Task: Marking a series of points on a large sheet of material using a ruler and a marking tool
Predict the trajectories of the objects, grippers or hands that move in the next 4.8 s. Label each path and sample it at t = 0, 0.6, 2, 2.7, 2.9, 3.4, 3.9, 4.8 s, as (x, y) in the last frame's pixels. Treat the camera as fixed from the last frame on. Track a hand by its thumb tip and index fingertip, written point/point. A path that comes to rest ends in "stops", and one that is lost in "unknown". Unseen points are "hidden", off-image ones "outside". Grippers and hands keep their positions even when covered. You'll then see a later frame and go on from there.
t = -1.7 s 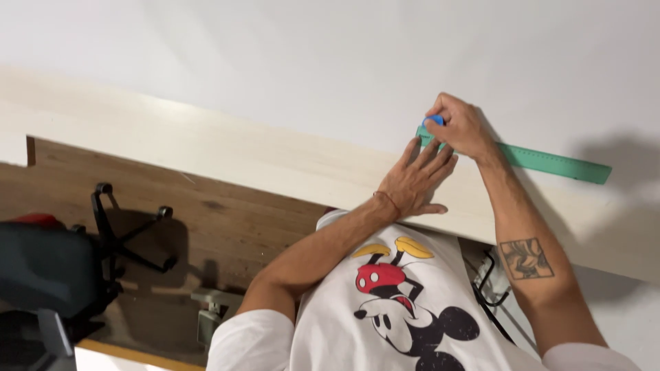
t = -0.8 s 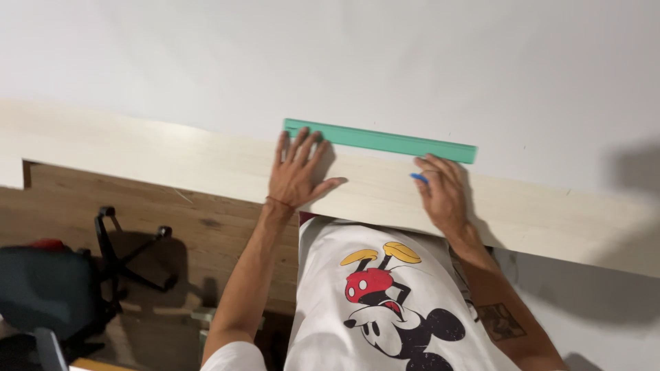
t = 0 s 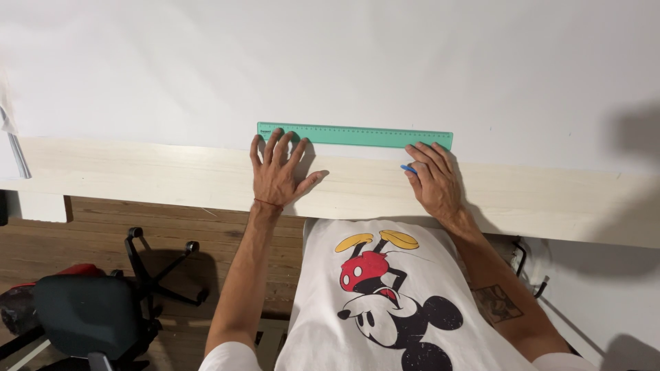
blue tailor's chalk: (408, 169) (411, 168) (425, 106) (344, 118) (345, 117) (348, 118) (347, 118) (351, 91)
left hand: (326, 172)/(308, 139) (326, 171)/(309, 139) (321, 180)/(308, 135) (323, 194)/(316, 141) (323, 194)/(315, 141) (322, 194)/(315, 141) (316, 198)/(314, 141) (316, 195)/(305, 140)
right hand: (403, 173)/(411, 166) (404, 172)/(413, 166) (426, 108)/(421, 103) (343, 120)/(341, 112) (343, 120)/(342, 111) (345, 121)/(344, 113) (345, 122)/(344, 114) (353, 89)/(356, 83)

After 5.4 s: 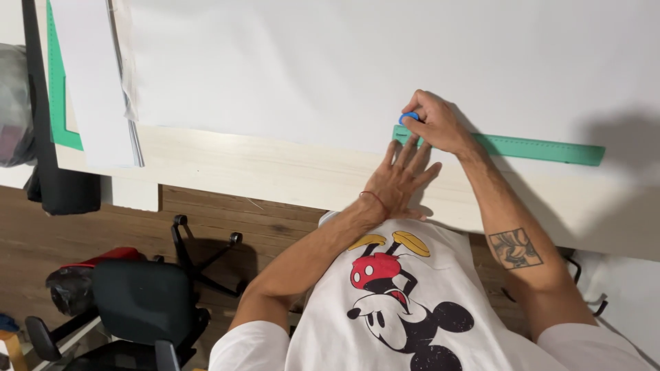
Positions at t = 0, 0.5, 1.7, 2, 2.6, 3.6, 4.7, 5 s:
green straight ruler: (498, 145) (493, 146) (499, 146) (442, 152) (382, 138) (344, 131) stops
blue tailor's chalk: (409, 118) (408, 121) (418, 108) (469, 133) (419, 166) (398, 168) (405, 128) (342, 107)
left hand: (422, 220)/(440, 168) (421, 219)/(437, 168) (425, 218)/(440, 168) (397, 202)/(397, 155) (349, 182)/(335, 140) (320, 166)/(295, 133) (319, 164)/(297, 127) (318, 164)/(297, 126)
right hand: (401, 124)/(402, 113) (405, 127)/(405, 117) (412, 108)/(413, 99) (466, 129)/(467, 135) (414, 171)/(422, 165) (392, 170)/(401, 164) (401, 129)/(404, 123) (339, 108)/(338, 100)

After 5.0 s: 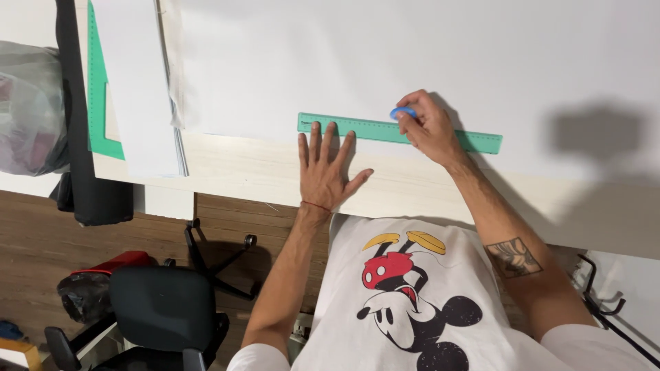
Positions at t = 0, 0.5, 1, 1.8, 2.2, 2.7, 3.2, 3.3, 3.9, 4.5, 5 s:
blue tailor's chalk: (403, 113) (391, 118) (393, 114) (393, 115) (399, 96) (333, 99) (307, 105) (307, 105) (311, 103) (315, 101) (312, 78)
left hand: (375, 172)/(354, 133) (372, 171)/(353, 131) (371, 168)/(352, 132) (372, 171)/(353, 132) (372, 174)/(353, 133) (354, 196)/(346, 138) (351, 200)/(343, 138) stops
right hand: (400, 115)/(400, 105) (387, 120)/(388, 113) (388, 117)/(387, 110) (383, 116)/(386, 109) (404, 94)/(403, 88) (330, 101)/(332, 88) (303, 110)/(301, 99) (303, 110)/(301, 101) (303, 110)/(306, 101) (305, 108)/(309, 100) (303, 75)/(314, 71)

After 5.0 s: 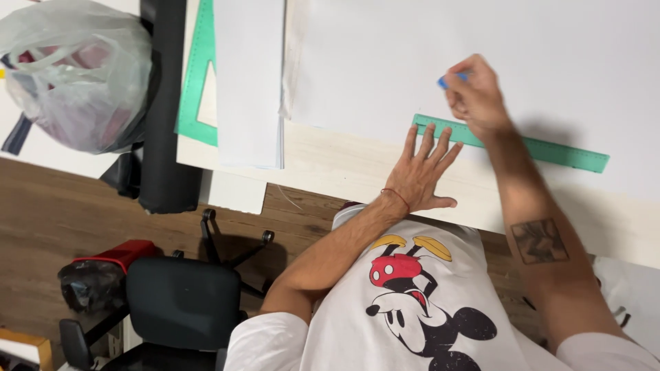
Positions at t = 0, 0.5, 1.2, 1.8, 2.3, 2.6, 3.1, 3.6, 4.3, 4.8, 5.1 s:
green straight ruler: (509, 143) (472, 139) (409, 124) (390, 117) (415, 122) (421, 124) (438, 126) stops
blue tailor's chalk: (451, 80) (502, 107) (479, 125) (468, 115) (477, 133) (466, 150) (481, 151) (486, 147) (348, 87) stops
left hand: (456, 206)/(461, 143) (427, 187)/(425, 140) (373, 166)/(360, 124) (366, 149)/(342, 111) (374, 159)/(368, 118) (378, 165)/(373, 121) (387, 169)/(386, 122) (387, 168)/(386, 122) (383, 168)/(380, 122) stops
right hand: (443, 76)/(454, 73) (513, 112)/(500, 92) (478, 125)/(478, 121) (472, 112)/(470, 111) (474, 128)/(476, 127) (461, 149)/(462, 145) (478, 150)/(477, 146) (483, 145)/(483, 142) (339, 94)/(341, 84) (347, 94)/(346, 87) (346, 88)/(349, 86)

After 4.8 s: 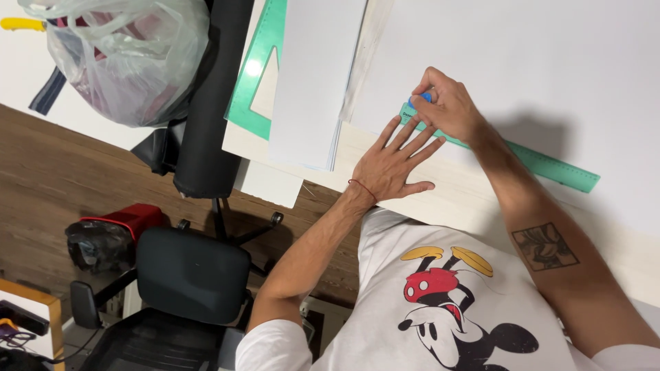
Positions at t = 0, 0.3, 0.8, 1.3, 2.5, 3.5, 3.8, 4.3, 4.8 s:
green straight ruler: (499, 147) (499, 147) (499, 147) (499, 147) (500, 159) (479, 142) (496, 153) (506, 161) (506, 161)
blue tailor's chalk: (421, 100) (422, 97) (422, 95) (421, 98) (509, 199) (604, 303) (611, 316) (637, 326) outside
left hand: (437, 187)/(444, 138) (436, 187)/(444, 138) (436, 185)/(443, 138) (436, 187)/(444, 139) (431, 145)/(419, 120) (422, 143)/(425, 130) (456, 143)/(462, 138) (468, 172)/(464, 153) (473, 179)/(476, 172)
right hand: (415, 104)/(414, 96) (417, 99)/(421, 97) (419, 97)/(422, 93) (416, 98)/(418, 96) (512, 198)/(505, 195) (608, 304)/(597, 301) (617, 319)/(602, 311) (642, 329)/(628, 322) outside

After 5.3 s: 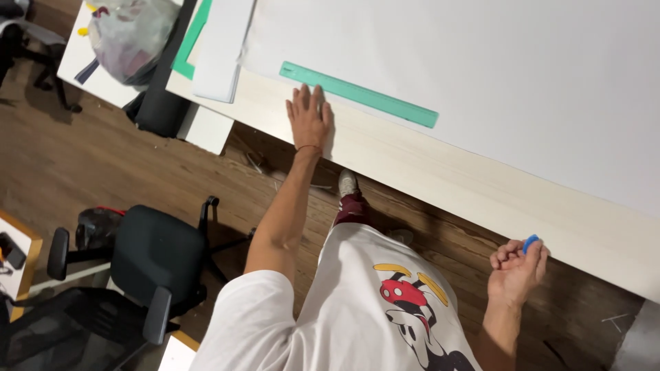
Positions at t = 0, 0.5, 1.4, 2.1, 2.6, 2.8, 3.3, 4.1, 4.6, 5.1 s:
blue tailor's chalk: (530, 243) (504, 213) (506, 218) (538, 246) (606, 319) (620, 343) outside outside outside outside
left hand: (328, 103)/(319, 84) (330, 108)/(321, 88) (328, 107)/(320, 88) (332, 111)/(323, 91) (330, 105)/(321, 88) (330, 104)/(317, 83) (480, 138)/(491, 129) outside outside outside
right hand: (537, 238)/(524, 247) (507, 210)/(499, 215) (510, 215)/(504, 220) (550, 246)/(540, 250) (618, 323)/(603, 319) (635, 347)/(618, 342) outside outside outside outside

